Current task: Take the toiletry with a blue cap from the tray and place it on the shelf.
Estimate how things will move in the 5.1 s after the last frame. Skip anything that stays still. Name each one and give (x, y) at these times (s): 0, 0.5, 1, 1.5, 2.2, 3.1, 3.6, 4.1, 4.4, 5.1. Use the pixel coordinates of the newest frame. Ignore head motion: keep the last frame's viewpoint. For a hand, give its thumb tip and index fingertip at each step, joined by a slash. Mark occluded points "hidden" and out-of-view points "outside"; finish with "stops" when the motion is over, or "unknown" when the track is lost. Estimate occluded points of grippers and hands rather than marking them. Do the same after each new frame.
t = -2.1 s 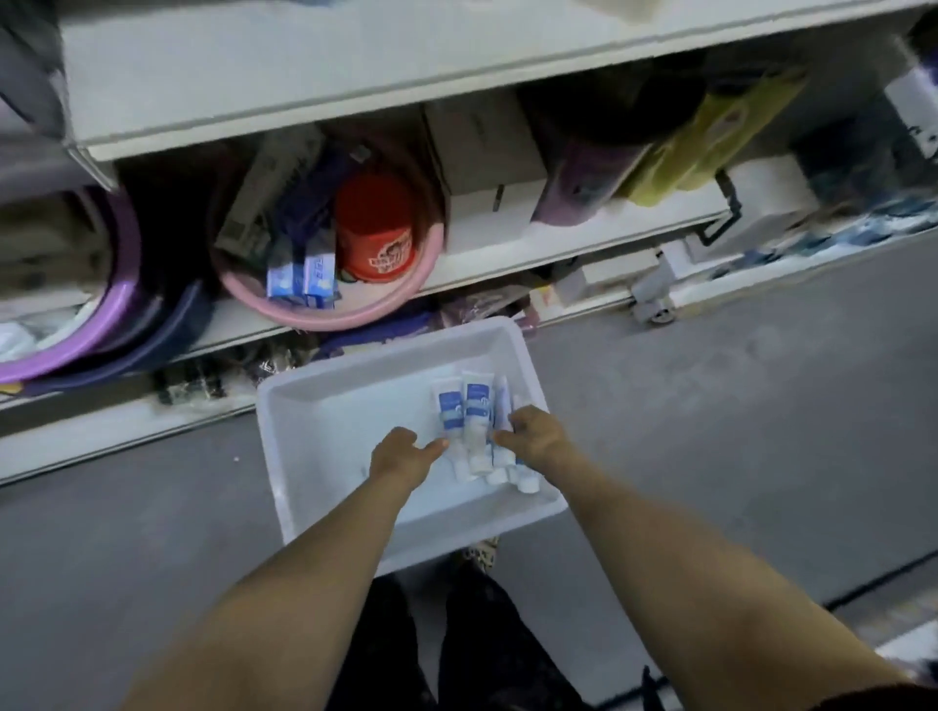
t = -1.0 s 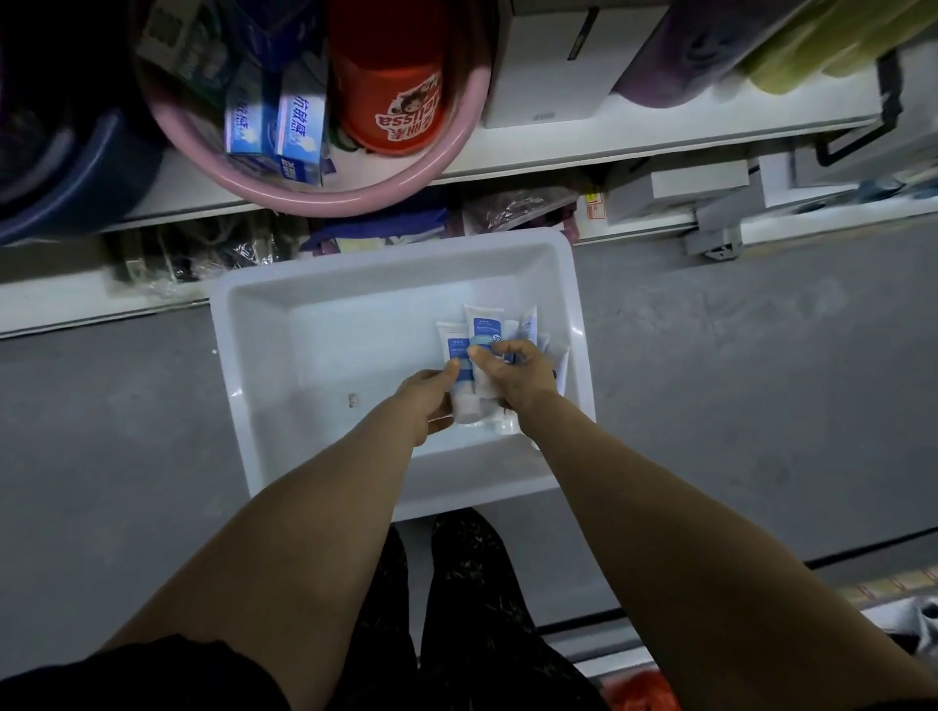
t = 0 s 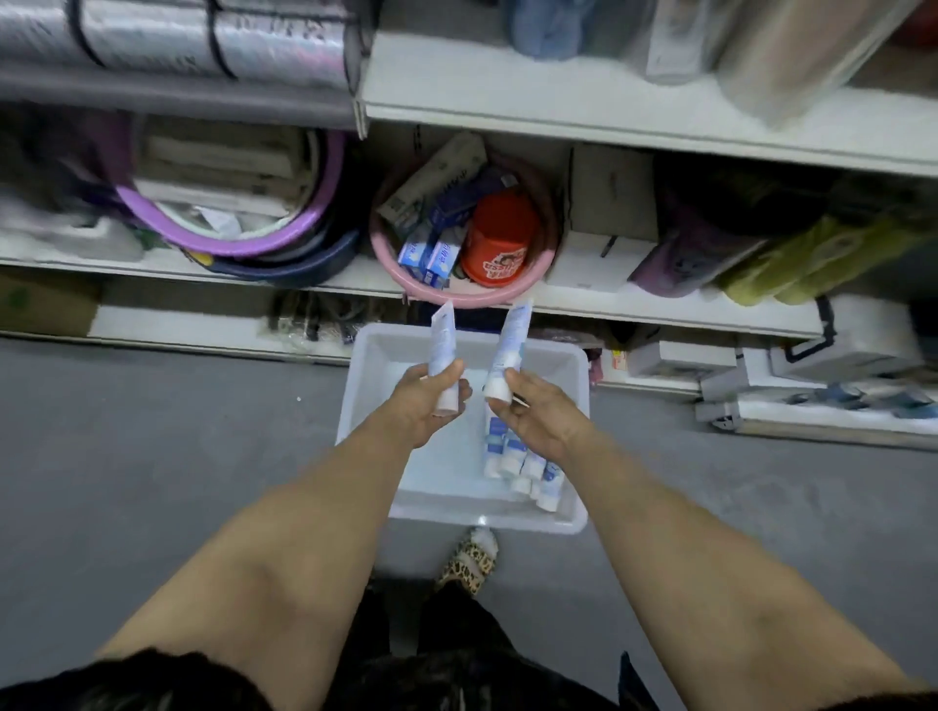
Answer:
white and blue tube: (444, 352) (187, 186) hidden hidden hidden hidden hidden hidden hidden hidden
white and blue tube: (510, 347) (313, 193) hidden hidden hidden hidden hidden hidden hidden hidden
left hand: (465, 365)/(458, 373) (212, 226)/(229, 200) outside unknown
right hand: (504, 371)/(494, 374) (309, 248)/(293, 246) outside unknown

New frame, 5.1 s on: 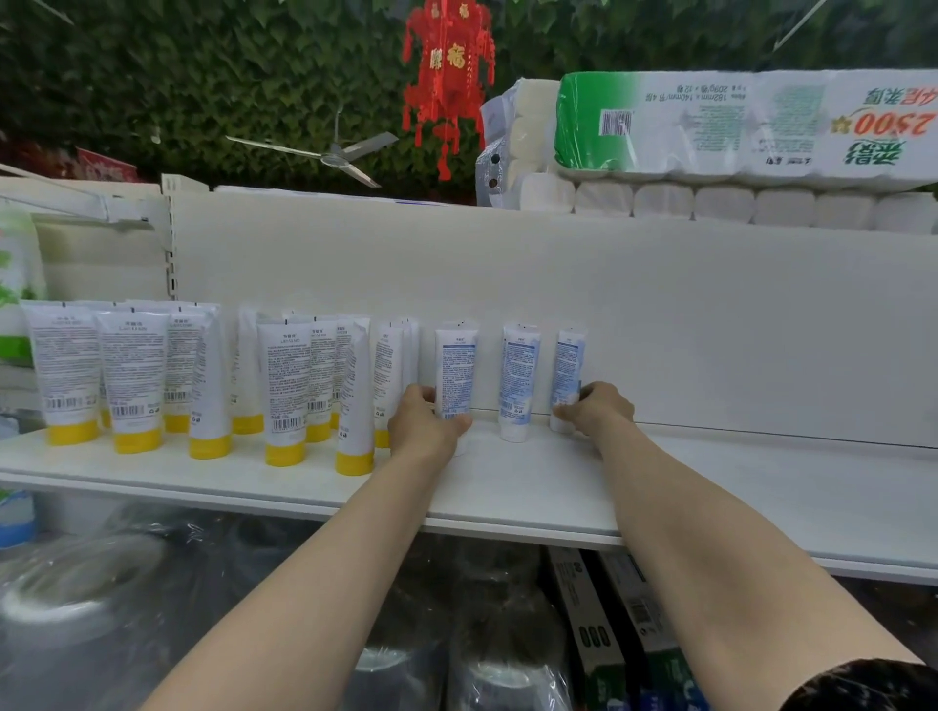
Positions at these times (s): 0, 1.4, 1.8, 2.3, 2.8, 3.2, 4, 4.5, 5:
left hand: (468, 411)/(436, 395) outside outside outside outside outside outside outside outside
right hand: (551, 406)/(573, 403) outside outside outside outside outside outside outside outside

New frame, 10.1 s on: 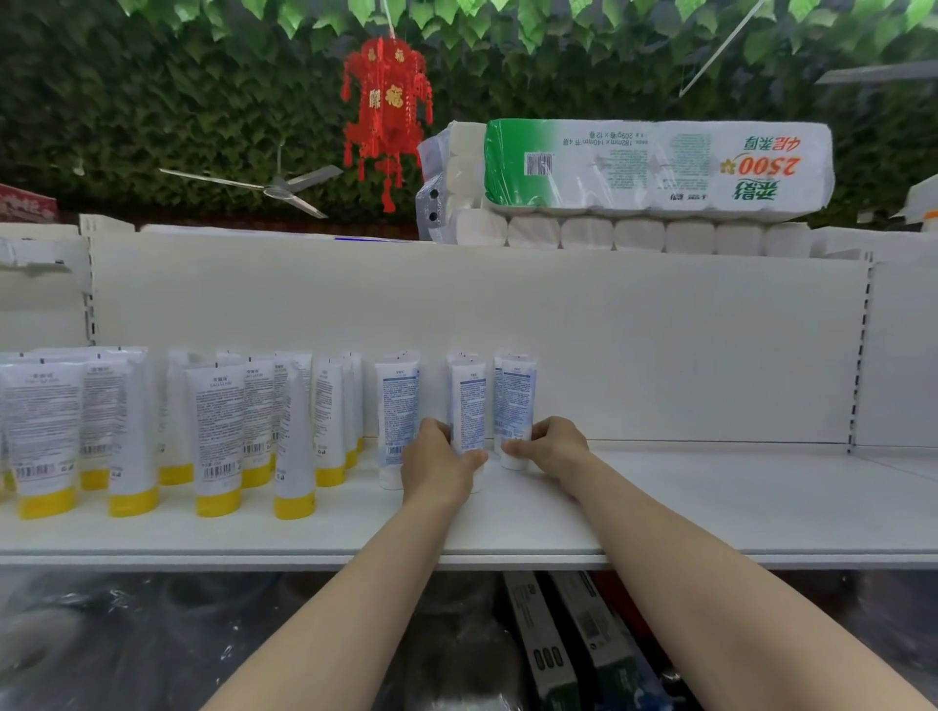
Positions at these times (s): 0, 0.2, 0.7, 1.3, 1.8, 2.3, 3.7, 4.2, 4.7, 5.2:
left hand: (483, 449)/(454, 436) (485, 448)/(452, 433) (553, 456)/(491, 420) outside outside outside outside outside outside outside
right hand: (501, 443)/(524, 441) (507, 444)/(540, 433) (682, 473)/(697, 446) outside unknown

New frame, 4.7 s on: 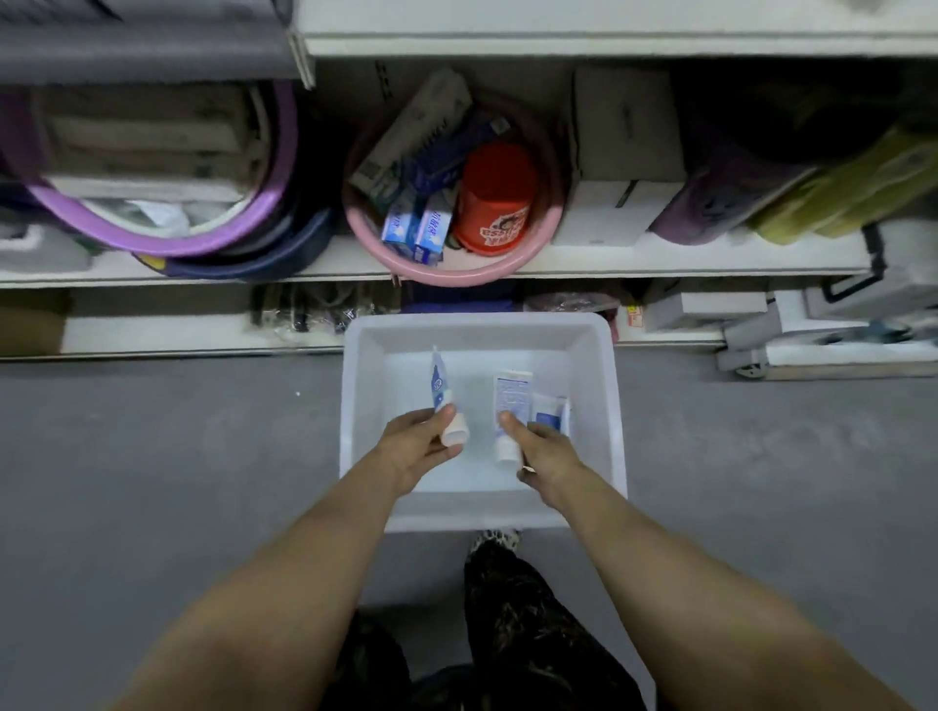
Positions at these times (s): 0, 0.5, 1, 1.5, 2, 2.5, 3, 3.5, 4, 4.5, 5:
white and blue tube: (444, 394) outside hidden hidden hidden hidden hidden hidden hidden hidden hidden
white and blue tube: (511, 412) (97, 422) hidden hidden hidden hidden hidden hidden hidden hidden hidden
left hand: (455, 409)/(454, 419) outside/(23, 419) unknown
right hand: (497, 412)/(505, 434) (115, 412)/(150, 422) unknown

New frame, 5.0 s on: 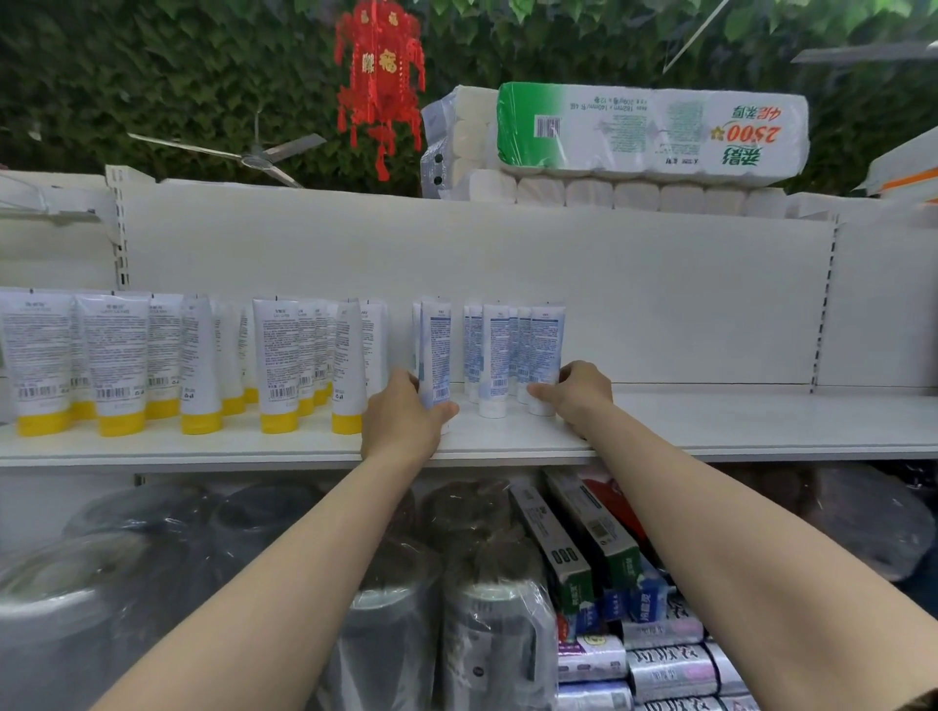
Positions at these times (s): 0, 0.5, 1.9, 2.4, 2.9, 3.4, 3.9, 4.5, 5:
left hand: (454, 397)/(421, 383) (506, 399)/(435, 371) outside outside outside outside outside outside outside
right hand: (527, 383)/(552, 383) (654, 389)/(680, 375) outside outside outside outside outside outside outside

